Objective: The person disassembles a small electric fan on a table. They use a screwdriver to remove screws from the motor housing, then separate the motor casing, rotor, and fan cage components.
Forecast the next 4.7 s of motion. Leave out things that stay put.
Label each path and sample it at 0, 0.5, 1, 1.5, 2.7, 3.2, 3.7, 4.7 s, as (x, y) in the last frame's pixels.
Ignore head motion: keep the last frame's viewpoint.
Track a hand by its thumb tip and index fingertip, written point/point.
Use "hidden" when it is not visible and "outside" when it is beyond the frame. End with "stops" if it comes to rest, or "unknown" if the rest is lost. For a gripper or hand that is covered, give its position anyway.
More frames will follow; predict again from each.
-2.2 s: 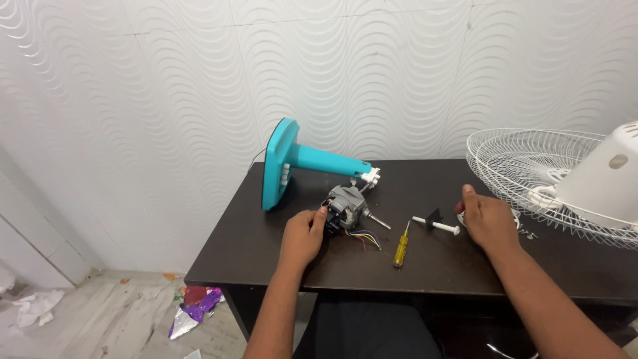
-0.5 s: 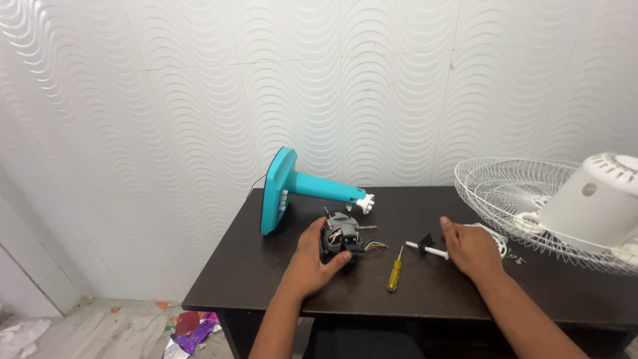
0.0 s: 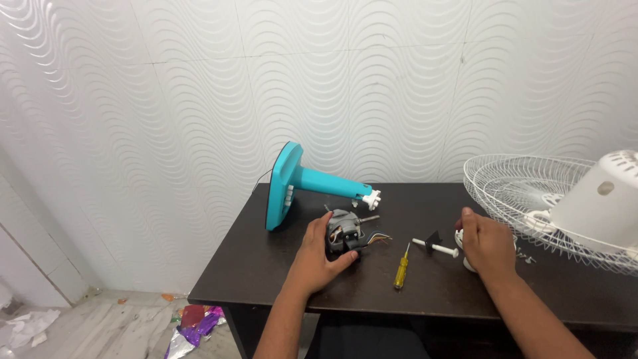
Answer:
grey metal fan motor: (344, 231) (342, 236) (341, 227) (335, 226) (335, 241) (335, 240) (338, 238) (339, 235)
yellow-handled screwdriver: (403, 267) (403, 267) (407, 266) (402, 273) (404, 250) (398, 251) (399, 241) (382, 251)
left hand: (356, 255)/(328, 212) (356, 260)/(330, 214) (348, 246)/(321, 214) (335, 237)/(315, 214) (316, 232)/(321, 222) (315, 231)/(320, 221) (319, 230)/(320, 219) (330, 240)/(323, 217)
right hand: (467, 210)/(459, 226) (399, 240)/(404, 235) (405, 252)/(412, 236) (403, 258)/(400, 251) (399, 257)/(403, 235) (396, 259)/(404, 240) (398, 244)/(395, 233) (384, 255)/(382, 244)

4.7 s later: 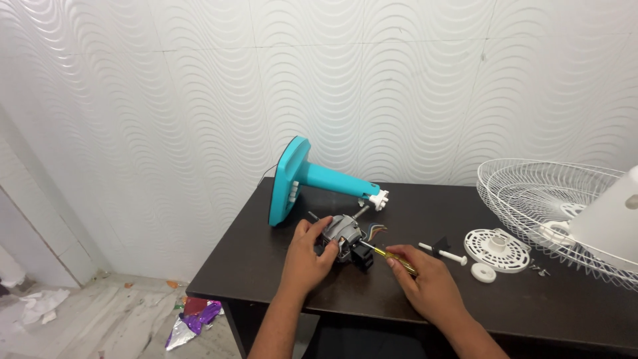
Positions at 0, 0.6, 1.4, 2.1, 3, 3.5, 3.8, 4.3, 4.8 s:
left hand: (334, 242)/(329, 218) (332, 245)/(331, 218) (333, 245)/(331, 215) (345, 254)/(329, 218) stops
right hand: (390, 262)/(389, 249) (393, 262)/(393, 250) (391, 265)/(391, 250) (395, 259)/(389, 255) (395, 278)/(376, 264) (389, 269)/(394, 261) (399, 257)/(396, 252) (397, 262)/(395, 254) (405, 264)/(397, 245)

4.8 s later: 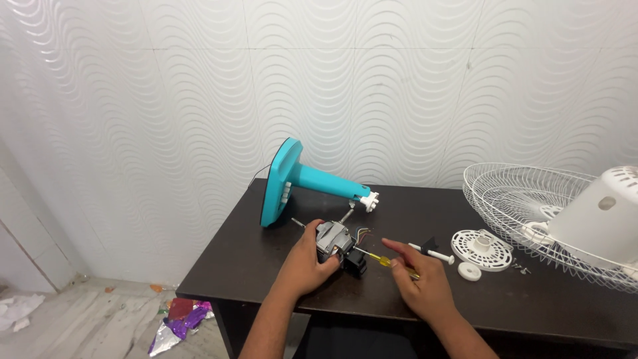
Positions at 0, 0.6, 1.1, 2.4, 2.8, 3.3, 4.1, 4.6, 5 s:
yellow-handled screwdriver: (385, 261) (387, 262) (386, 263) (389, 266) (389, 267) (398, 260) (383, 260) (374, 260) (376, 259)
right hand: (395, 263)/(387, 244) (388, 266)/(389, 254) (386, 263)/(389, 256) (383, 276)/(384, 259) (386, 273)/(383, 263) (393, 261)/(392, 252) (362, 247)/(366, 244) (356, 251)/(362, 250) (357, 253)/(364, 251)

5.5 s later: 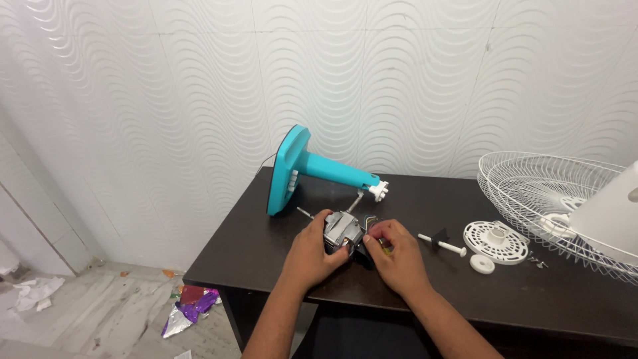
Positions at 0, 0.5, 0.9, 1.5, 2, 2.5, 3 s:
right hand: (365, 239)/(370, 237) (365, 241)/(370, 238) (366, 241)/(371, 239) (367, 240)/(373, 239) (369, 239)/(374, 237) (373, 239)/(379, 237) (390, 229)/(387, 219)

